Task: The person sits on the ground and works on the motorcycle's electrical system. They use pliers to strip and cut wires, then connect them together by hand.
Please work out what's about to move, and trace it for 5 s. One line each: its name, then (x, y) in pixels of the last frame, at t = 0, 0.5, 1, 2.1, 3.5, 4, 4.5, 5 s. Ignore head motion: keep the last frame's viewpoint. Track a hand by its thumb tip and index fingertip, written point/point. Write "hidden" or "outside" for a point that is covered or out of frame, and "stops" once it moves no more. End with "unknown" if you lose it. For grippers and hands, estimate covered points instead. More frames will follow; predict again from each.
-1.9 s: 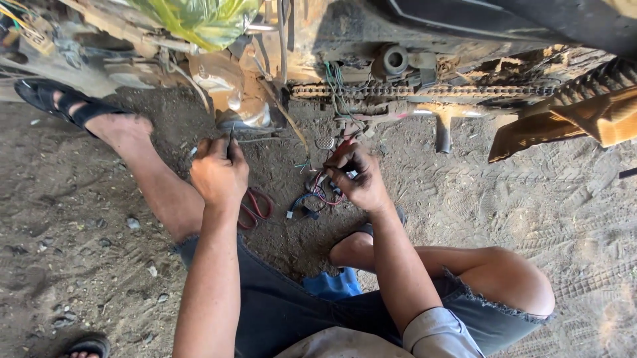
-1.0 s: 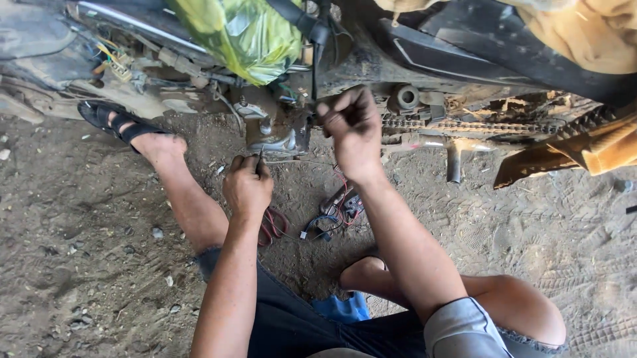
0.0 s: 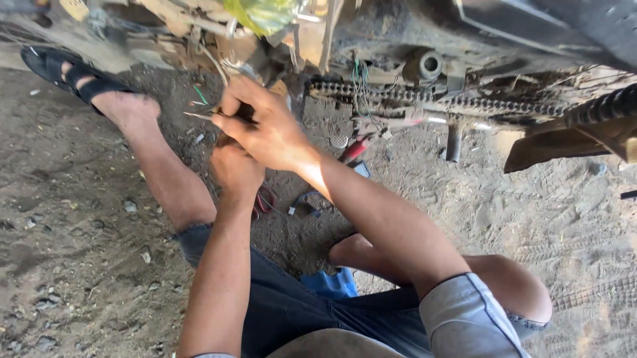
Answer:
test probe with black lead: (250, 136) (247, 138) (257, 149) (245, 141) (249, 142) (250, 142) (247, 143) (263, 180)
test probe with red lead: (225, 118) (384, 110) (385, 121) (386, 122) (333, 190) stops
left hand: (250, 133)/(251, 137) (250, 136)/(248, 135) (259, 145)/(257, 142) (246, 141)/(245, 136) (252, 142)/(251, 133) (252, 142)/(250, 134) (253, 145)/(250, 140) (284, 175)/(282, 179)
right hand: (221, 114)/(231, 107) (392, 108)/(401, 115) (395, 112)/(408, 118) (396, 115)/(409, 118) (326, 186)/(338, 183) stops

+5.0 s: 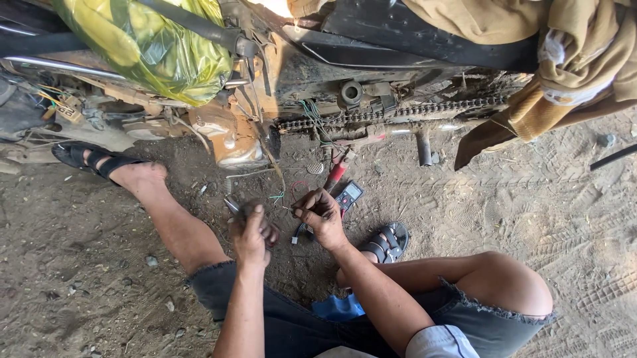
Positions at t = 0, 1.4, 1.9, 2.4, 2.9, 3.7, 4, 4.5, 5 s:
test probe with black lead: (239, 212) (277, 242) stops
test probe with red lead: (304, 212) (303, 216) (301, 215) (310, 206) (340, 169) (353, 168) (346, 169) stops
left hand: (256, 205)/(257, 208) (279, 215)/(285, 206) stops
right hand: (297, 210)/(310, 207) (294, 216)/(308, 213) (295, 216)/(307, 213) (307, 203)/(315, 203) (348, 164)/(348, 159) (366, 159)/(359, 153) (359, 162)/(352, 156) (358, 163)/(351, 158) (359, 161)/(347, 163)

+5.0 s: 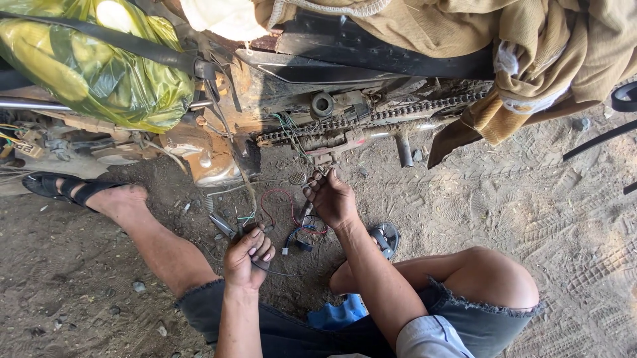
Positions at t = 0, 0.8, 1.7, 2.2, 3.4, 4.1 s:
test probe with black lead: (259, 263) (241, 255) (292, 171) (285, 174) (299, 193) (301, 206)
test probe with red lead: (321, 180) (318, 183) (323, 181) (319, 177) (324, 167) (324, 175)
left hand: (256, 234)/(262, 226) (258, 245)/(261, 242) (305, 160)/(304, 166) (306, 165)/(296, 161) (311, 188)/(316, 199) (310, 201)/(319, 209)
right hand: (336, 168)/(324, 172) (328, 174)/(323, 175) (328, 178)/(323, 174) (318, 176)/(323, 176) (318, 164)/(325, 157) (318, 170)/(319, 161)

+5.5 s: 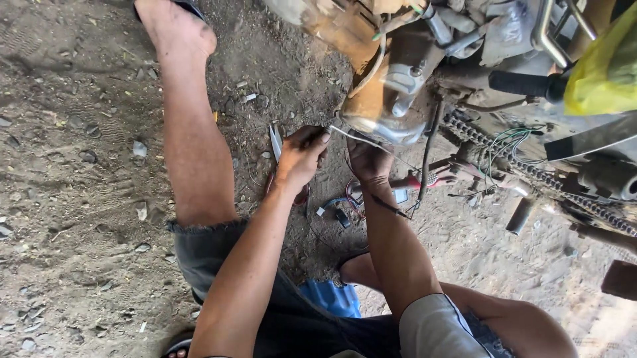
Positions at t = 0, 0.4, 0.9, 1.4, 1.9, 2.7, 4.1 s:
red-handled scissors: (277, 159) (277, 159) (273, 154) (289, 182) (261, 219) hidden hidden
test probe with red lead: hidden hidden (403, 209) (483, 214) (425, 228) (403, 224) (415, 224)
sheathed cable with green and white wire ends: (426, 164) (426, 164) (426, 164) (426, 164) (426, 164) (426, 164) (441, 152)
left hand: (327, 136)/(329, 136) (318, 136)/(318, 140) (285, 158)/(254, 147) (299, 187)/(286, 171) (296, 238)/(289, 233) (335, 212)/(332, 195) (434, 224)/(418, 233)
right hand: (379, 132)/(377, 128) (378, 140)/(375, 143) (420, 197)/(392, 212) (508, 205)/(473, 218) (423, 238)/(411, 224) (408, 235)/(392, 230) (409, 194)/(402, 177)

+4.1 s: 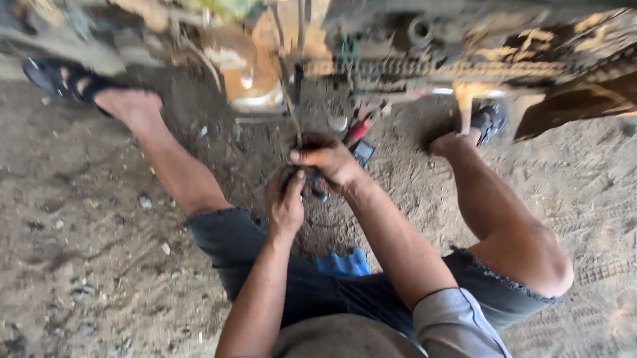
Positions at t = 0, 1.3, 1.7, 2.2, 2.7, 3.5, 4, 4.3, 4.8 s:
test probe with red lead: (293, 177) (303, 180) (307, 189) hidden hidden hidden hidden hidden hidden
short wire harness with white connector: (311, 195) (311, 195) (311, 195) (311, 195) (300, 196) (303, 242) (330, 225) (329, 222) (317, 244)
sheathed cable with green and white wire ends: (292, 114) (307, 120) (301, 125) (303, 115) (293, 114) (309, 116) stops
left hand: (302, 170)/(310, 184) (304, 181)/(306, 180) (304, 181)/(306, 185) (285, 211)/(283, 212) (295, 205)/(283, 201) (282, 233)/(277, 217) (293, 216)/(295, 218) (293, 218)/(288, 197) (298, 211)/(301, 216)
right hand: (289, 157)/(289, 148) (313, 152)/(320, 153) (307, 158)/(314, 160) (329, 148)/(329, 139) (329, 161)/(323, 146) (306, 216)/(302, 209) (325, 195)/(312, 195) (326, 197)/(314, 197) (318, 211)/(308, 216)

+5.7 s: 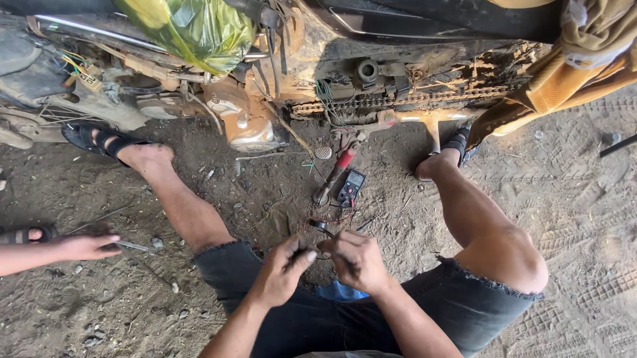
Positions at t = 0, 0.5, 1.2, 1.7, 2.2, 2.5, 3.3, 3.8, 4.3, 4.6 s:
short wire harness with white connector: (318, 249) (250, 262) (323, 183) (238, 215) (211, 224) (212, 225) (237, 216) (283, 196) (299, 186) (327, 202)
left hand: (313, 255)/(309, 261) (313, 267)/(309, 263) (318, 190)/(322, 192) (273, 210)/(277, 207) (273, 209)/(276, 208) (274, 211)/(272, 210) (271, 202)/(274, 206) (301, 194)/(301, 205) (307, 191)/(308, 199) (313, 190)/(314, 188)
right hand: (333, 252)/(321, 250) (331, 263)/(334, 261) (339, 190)/(336, 183) (285, 206)/(282, 205) (274, 205)/(273, 204) (274, 202)/(273, 200) (279, 204)/(274, 196) (299, 201)/(301, 195) (315, 187)/(316, 194) (315, 188)/(315, 189)

